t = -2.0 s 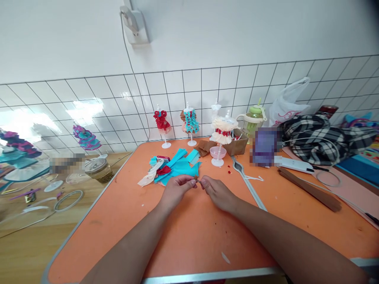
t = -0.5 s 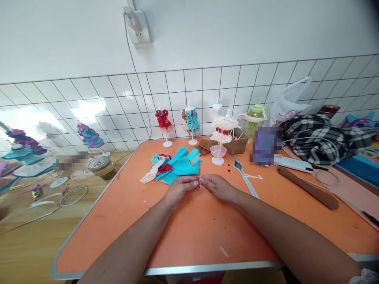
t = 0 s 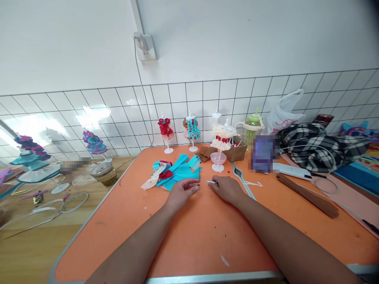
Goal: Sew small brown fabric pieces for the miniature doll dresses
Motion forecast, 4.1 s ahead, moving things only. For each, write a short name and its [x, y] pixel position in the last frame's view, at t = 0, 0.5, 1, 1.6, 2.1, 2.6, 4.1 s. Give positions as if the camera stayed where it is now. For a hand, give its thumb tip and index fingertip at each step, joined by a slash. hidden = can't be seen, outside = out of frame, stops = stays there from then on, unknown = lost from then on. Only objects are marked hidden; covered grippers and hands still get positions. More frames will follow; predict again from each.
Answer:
small dark-handled thread snips: [214, 183] hidden hidden [231, 188] stops
left hand: [200, 187]/[199, 183] [204, 192]/[198, 180] [201, 186]/[201, 185] [202, 191]/[199, 192] [203, 187]/[203, 189] [203, 190]/[202, 190] [200, 186]/[200, 186]
right hand: [209, 183]/[214, 186] [204, 187]/[203, 189] [204, 181]/[203, 184] [203, 185]/[205, 189] stops

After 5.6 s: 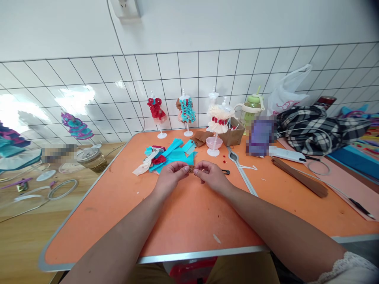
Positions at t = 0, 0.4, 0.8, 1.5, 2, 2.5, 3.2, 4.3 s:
left hand: [191, 167]/[189, 169] [193, 170]/[191, 170] [192, 167]/[190, 168] [190, 164]/[189, 160] [196, 172]/[194, 171] [195, 171]/[194, 172] [197, 173]/[197, 174] [198, 176]/[195, 178]

